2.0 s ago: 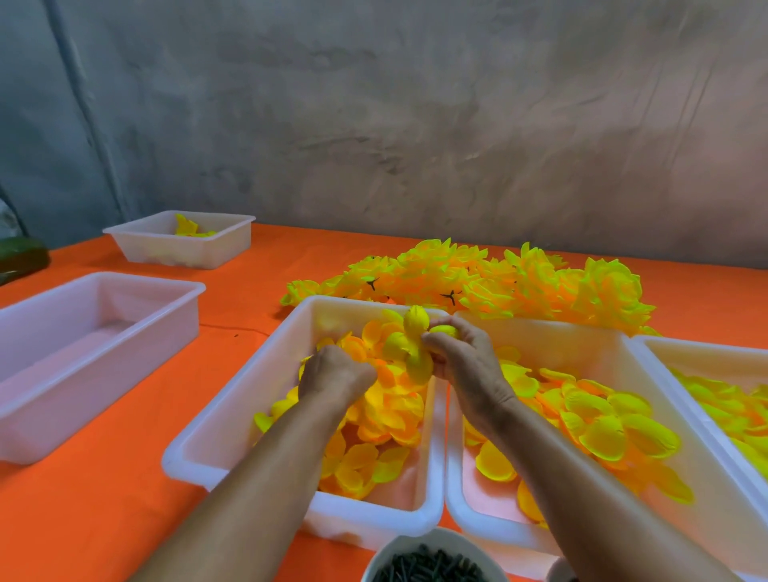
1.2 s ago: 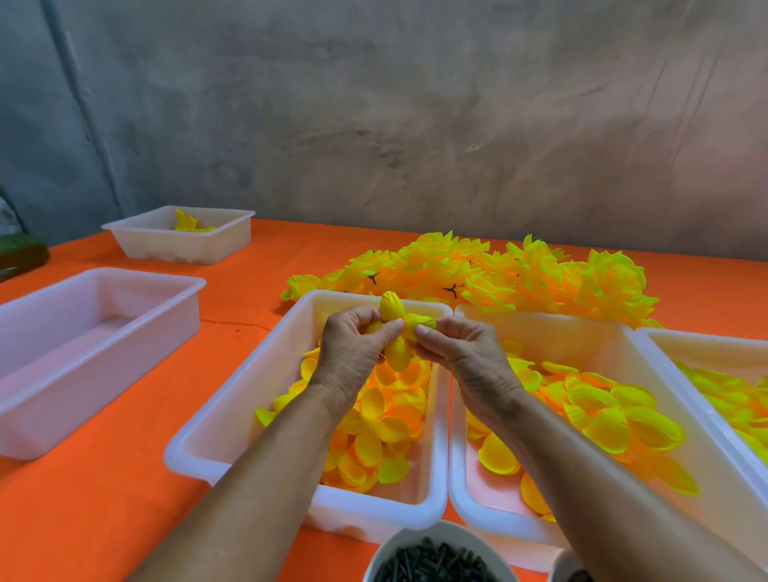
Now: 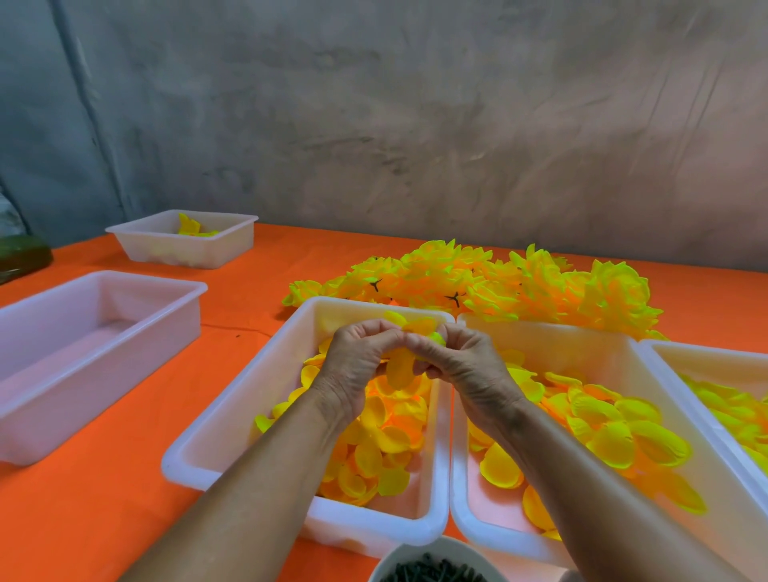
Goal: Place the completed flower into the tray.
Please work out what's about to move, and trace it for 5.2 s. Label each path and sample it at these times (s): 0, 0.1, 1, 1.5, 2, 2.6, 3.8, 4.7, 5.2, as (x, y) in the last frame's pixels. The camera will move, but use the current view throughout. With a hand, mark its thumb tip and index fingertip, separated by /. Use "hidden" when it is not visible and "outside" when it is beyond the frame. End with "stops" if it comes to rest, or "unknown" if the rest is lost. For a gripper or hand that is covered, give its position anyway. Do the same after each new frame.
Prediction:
left hand: (409, 334)/(403, 338) (398, 334)/(393, 339) (396, 336)/(400, 336) (332, 312)/(331, 332) (379, 362)/(378, 350) (413, 332)/(413, 340) (371, 419)/(377, 404) (486, 331)/(486, 328) (503, 363)/(510, 367)
right hand: (407, 340)/(425, 354) (394, 353)/(413, 362) (405, 354)/(414, 341) (410, 353)/(411, 343) (410, 336)/(414, 345) (400, 346)/(397, 344) (605, 393)/(597, 386) (530, 458)/(523, 422) (553, 378)/(560, 347)

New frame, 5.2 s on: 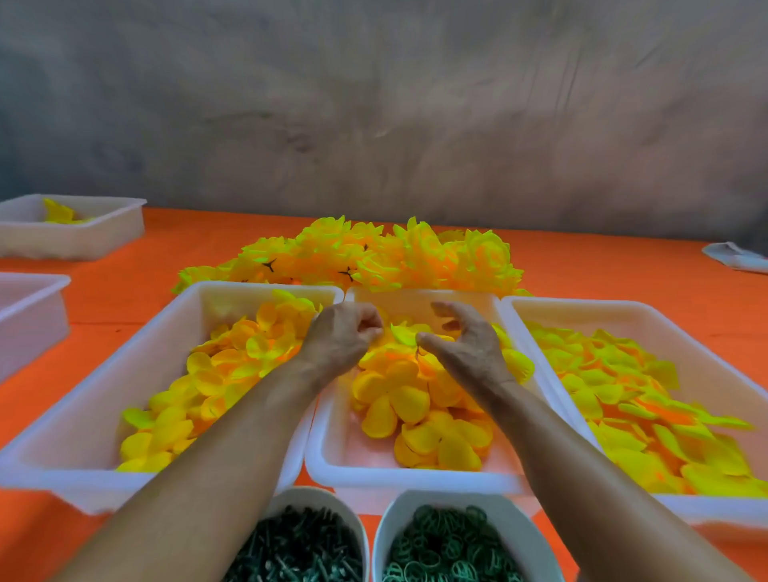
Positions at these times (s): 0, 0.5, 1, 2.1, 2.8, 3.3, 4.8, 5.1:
medium yellow fabric petal piece: hidden (398, 327) (410, 325) (399, 326) (369, 308) (384, 296) hidden hidden
medium yellow fabric petal piece: hidden hidden hidden hidden (433, 339) (433, 383) hidden hidden
left hand: (377, 328)/(384, 330) (383, 319)/(386, 323) (386, 320)/(390, 319) (374, 319)/(380, 316) (356, 287)/(351, 301) (369, 285)/(360, 294) (548, 324)/(526, 325) (531, 319)/(515, 335)
right hand: (419, 336)/(428, 308) (404, 330)/(408, 328) (420, 308)/(411, 312) (422, 309)/(429, 310) (419, 313)/(434, 328) (406, 367)/(432, 372) (605, 380)/(593, 378) (613, 346)/(612, 346)

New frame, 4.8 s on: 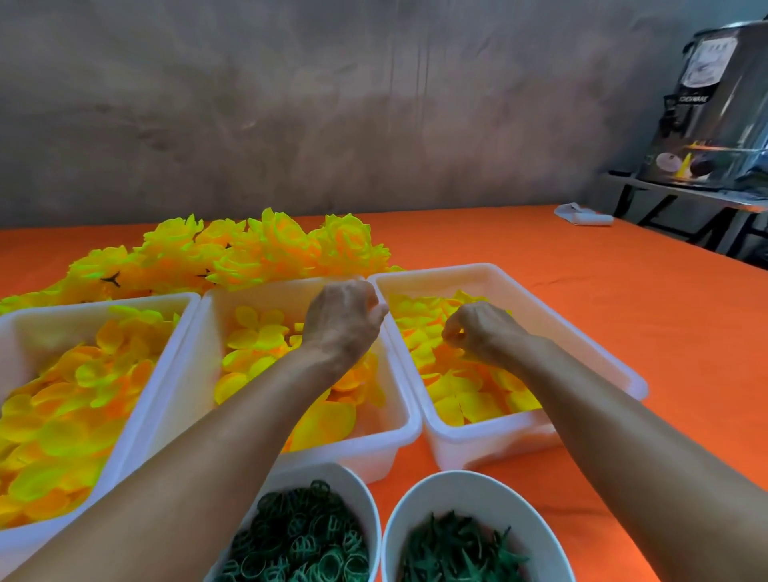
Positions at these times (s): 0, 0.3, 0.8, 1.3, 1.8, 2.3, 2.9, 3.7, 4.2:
large yellow fabric petal piece: hidden (439, 295) (404, 294) (405, 300) (411, 310) (384, 292) (398, 289) (401, 299) (389, 300)
left hand: (387, 295)/(373, 300) (375, 294)/(367, 311) (393, 292)/(369, 271) (388, 307)/(386, 299) (396, 310)/(387, 304) (400, 290)/(394, 312) (405, 298)/(394, 298) (377, 305)/(387, 304) (376, 298)/(372, 306)
right hand: (453, 336)/(446, 336) (454, 305)/(455, 305) (428, 306)/(431, 302) (425, 307)/(418, 313) (421, 319)/(439, 321) (400, 317)/(411, 313) (390, 329)/(418, 327) (419, 293)/(445, 296) (423, 300)/(413, 292)

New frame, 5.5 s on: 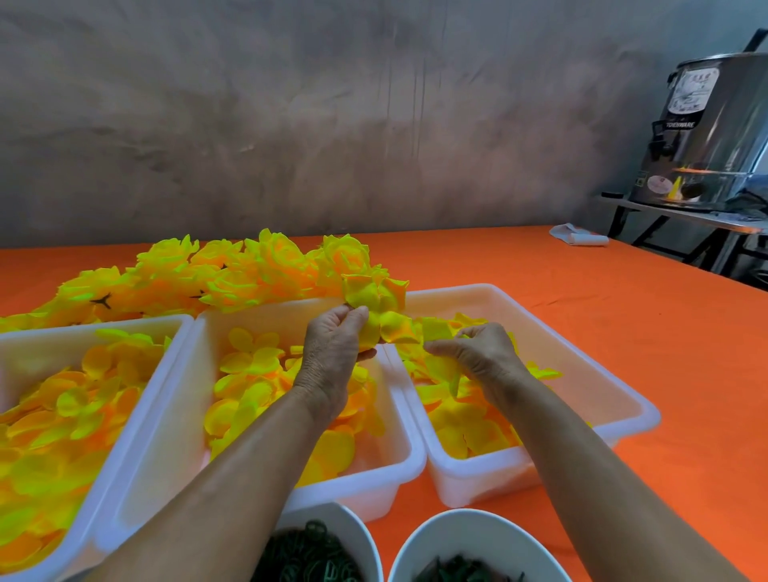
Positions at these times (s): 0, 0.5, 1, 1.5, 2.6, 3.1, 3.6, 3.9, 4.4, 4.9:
large yellow fabric petal piece: (374, 307) (383, 316) (382, 323) (394, 321) (407, 338) (394, 321) (388, 318) (395, 326) (363, 318) (383, 323)
left hand: (365, 304)/(379, 308) (371, 314)/(391, 319) (378, 306)/(394, 313) (391, 313)/(403, 320) (408, 321)/(406, 322) (379, 321)/(378, 316) (393, 326)/(384, 331) (375, 314)/(372, 315) (355, 302)/(363, 308) (368, 308)/(386, 315)
right hand: (420, 343)/(451, 342) (384, 365)/(385, 327) (400, 332)/(401, 335) (394, 347)/(414, 344) (415, 319)/(439, 328) (426, 312)/(458, 313) (400, 327)/(410, 330) (434, 331)/(428, 323) (453, 318)/(450, 318) (426, 326)/(428, 304)

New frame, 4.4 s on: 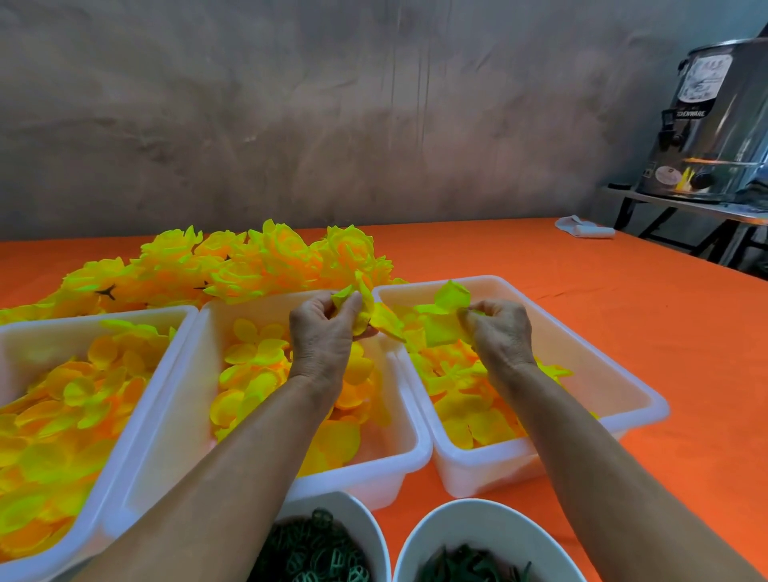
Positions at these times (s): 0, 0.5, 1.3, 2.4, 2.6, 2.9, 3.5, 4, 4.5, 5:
large yellow fabric petal piece: (368, 308) (388, 314) (412, 316) (401, 321) (411, 327) (404, 319) (392, 314) (393, 312) (430, 306) hidden
large yellow fabric petal piece: hidden hidden hidden (470, 291) (495, 286) (490, 295) (489, 327) (489, 327) hidden hidden
left hand: (360, 293)/(368, 298) (373, 298)/(391, 306) (391, 334)/(391, 323) (393, 318)/(385, 294) (403, 321)/(398, 286) (388, 313)/(397, 309) (369, 308)/(376, 294) (376, 313)/(380, 290) (427, 298)/(412, 266) (345, 309)/(346, 299)
right hand: (458, 309)/(455, 309) (432, 317)/(434, 295) (445, 296)/(442, 302) (487, 280)/(480, 288) (492, 289)/(499, 278) (487, 305)/(494, 293) (436, 363)/(423, 348) (423, 373)/(417, 363) (449, 397)/(434, 374) (454, 387)/(450, 386)

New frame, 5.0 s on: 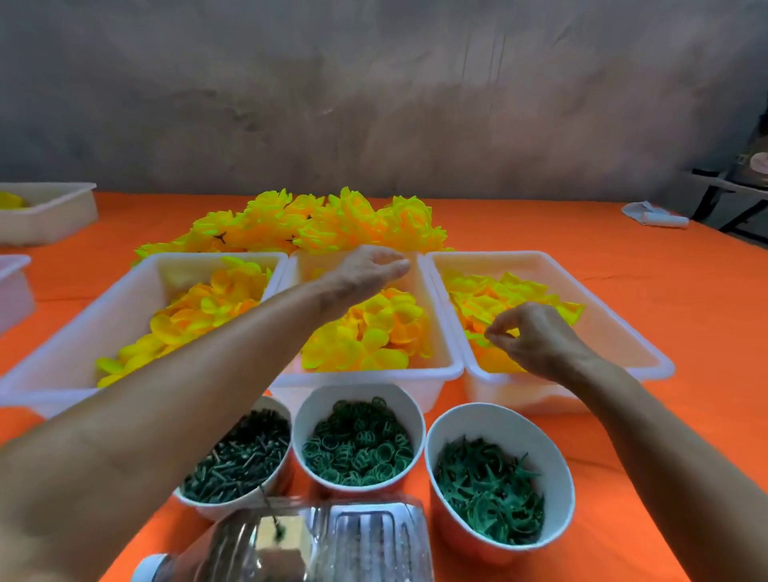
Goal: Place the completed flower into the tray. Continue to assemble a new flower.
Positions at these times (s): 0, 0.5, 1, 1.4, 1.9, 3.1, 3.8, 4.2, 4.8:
small dark green plastic pin: hidden hidden hidden hidden hidden (252, 397) (300, 425) (262, 453) (250, 445)
left hand: (409, 259)/(410, 253) (261, 352)/(269, 354) (225, 446)/(240, 424) (219, 442)/(232, 429) (220, 436)/(222, 436) (265, 405)/(235, 387) (243, 498)/(253, 440) (267, 452)/(268, 423) (237, 482)/(239, 430)
right hand: (489, 332)/(486, 332) (378, 328)/(383, 330) (256, 427)/(254, 430) (248, 426)/(237, 426) (254, 431)/(242, 433) (252, 422)/(248, 399) (316, 444)/(301, 428) (270, 472)/(252, 451) (268, 452)/(261, 432)

